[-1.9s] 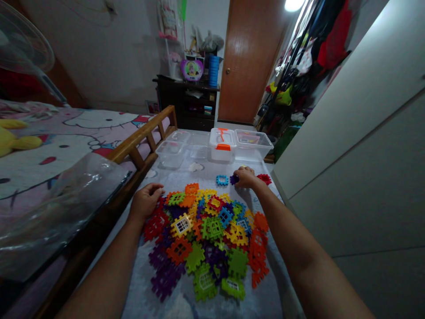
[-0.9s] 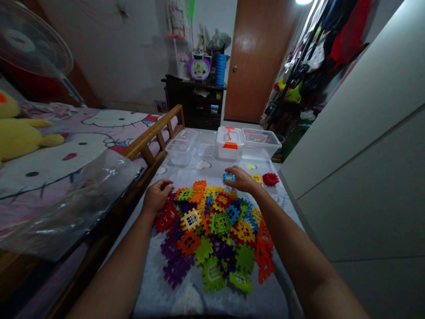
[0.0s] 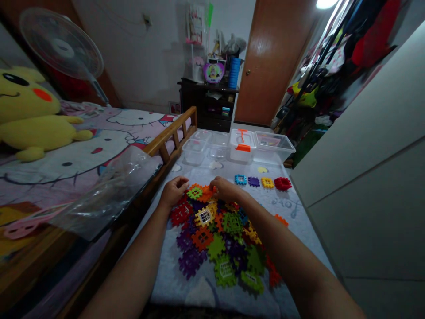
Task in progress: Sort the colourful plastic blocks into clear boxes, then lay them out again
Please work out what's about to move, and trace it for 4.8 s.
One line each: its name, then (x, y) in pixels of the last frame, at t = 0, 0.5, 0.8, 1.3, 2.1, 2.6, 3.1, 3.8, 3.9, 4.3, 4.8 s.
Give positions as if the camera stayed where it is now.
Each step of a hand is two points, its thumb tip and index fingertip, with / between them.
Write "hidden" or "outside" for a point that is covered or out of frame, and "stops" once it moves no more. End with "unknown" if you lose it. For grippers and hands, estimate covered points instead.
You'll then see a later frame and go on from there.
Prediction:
orange window block: (212, 189) (223, 181) (219, 190) hidden hidden hidden hidden (222, 198) stops
solid orange square block: (205, 197) (205, 197) (205, 197) (205, 197) (205, 197) (197, 201) (199, 201) (235, 187) (240, 189) (237, 195) (234, 194)
left hand: (189, 184)/(188, 183) (195, 187)/(194, 188) (197, 192)/(195, 190) (194, 190)/(193, 191) stops
right hand: (215, 196)/(210, 192) (226, 180)/(222, 176) (223, 186)/(219, 184) (212, 198)/(208, 193) (209, 196)/(203, 196) (205, 200)/(203, 203) (206, 201)/(197, 195) (238, 192)/(233, 182) (243, 194)/(238, 183) (239, 203)/(230, 185) (231, 204)/(228, 187)

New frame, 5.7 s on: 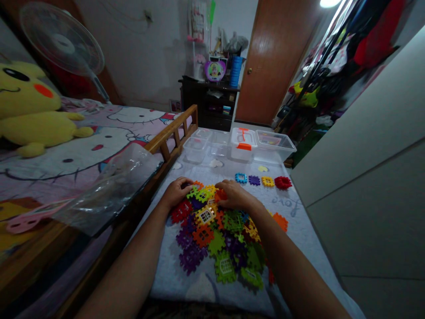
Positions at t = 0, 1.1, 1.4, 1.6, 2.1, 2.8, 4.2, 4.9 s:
orange window block: (218, 198) (227, 178) (227, 179) (227, 179) (227, 179) (225, 176) hidden hidden
solid orange square block: (220, 194) (227, 176) stops
right hand: (219, 202)/(215, 188) (227, 180)/(225, 167) (232, 173)/(233, 166) (227, 184)/(228, 174) (227, 183)/(229, 175) (226, 182)/(227, 174) (234, 172)/(236, 163) (237, 182)/(236, 171)

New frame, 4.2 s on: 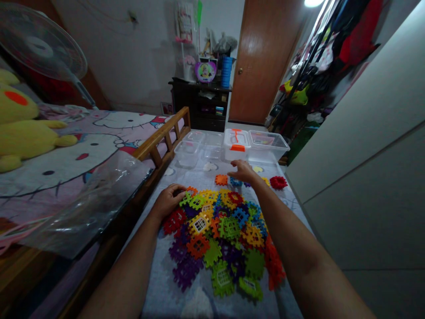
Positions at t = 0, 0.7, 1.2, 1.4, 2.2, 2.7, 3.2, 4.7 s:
red window block: (235, 198) (235, 198) (235, 198) (234, 198) (260, 194) (266, 201) stops
right hand: (228, 174)/(230, 165) (232, 185)/(230, 174) (229, 189)/(225, 180) (234, 199)/(232, 190) (261, 191)/(258, 188) (267, 201)/(266, 195) (251, 210)/(240, 203) (252, 213)/(253, 213)

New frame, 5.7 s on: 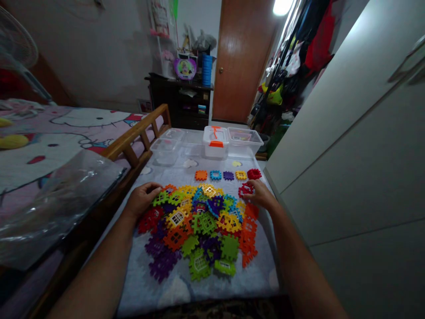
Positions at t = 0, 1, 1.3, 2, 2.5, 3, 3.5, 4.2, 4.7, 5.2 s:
red window block: (244, 191) (244, 192) (245, 189) (255, 172) (255, 173) (256, 173) hidden hidden hidden hidden
red square block: (246, 189) (244, 190) (246, 187) (256, 170) stops
solid orange square block: (252, 212) (252, 212) (252, 212) (252, 212) (252, 212) (252, 212) (250, 207) (246, 195) stops
orange window block: (250, 226) (250, 226) (250, 226) (250, 226) (250, 226) (250, 226) (250, 226) (250, 226) (249, 227) (250, 215)
right hand: (245, 195)/(245, 185) (243, 197)/(244, 192) (245, 193)/(244, 186) (256, 178)/(253, 170) (255, 180)/(252, 167) (257, 203)/(255, 197) (253, 203)/(251, 203) (252, 200)/(248, 198) (253, 222)/(252, 223) (255, 212)/(254, 212)

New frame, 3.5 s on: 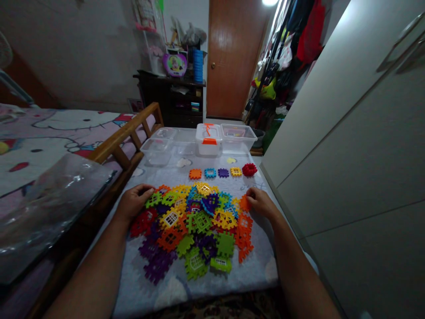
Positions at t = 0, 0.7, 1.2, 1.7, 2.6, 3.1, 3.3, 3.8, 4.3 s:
solid orange square block: (245, 203) (241, 192) stops
orange window block: (245, 222) (245, 222) (245, 223) (245, 211) (243, 205) (243, 191) stops
right hand: (248, 199)/(247, 199) (247, 196)/(243, 195) (249, 218)/(248, 218) (250, 208)/(249, 208) (242, 214)/(243, 203) (243, 198)/(244, 188) (242, 199)/(243, 188) (240, 197)/(243, 188) (239, 197)/(243, 189)

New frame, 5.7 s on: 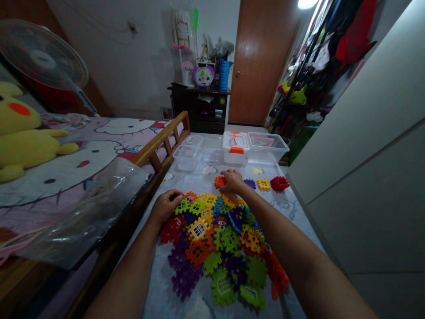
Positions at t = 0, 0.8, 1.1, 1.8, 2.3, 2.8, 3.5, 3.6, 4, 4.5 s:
right hand: (219, 189)/(221, 176) (236, 227)/(233, 213) (252, 211)/(249, 204) (261, 208)/(258, 204) (257, 213)/(253, 208) (258, 211)/(255, 204) (254, 215)/(251, 206) (256, 213)/(253, 204) (266, 204)/(266, 199) (274, 207)/(269, 199)

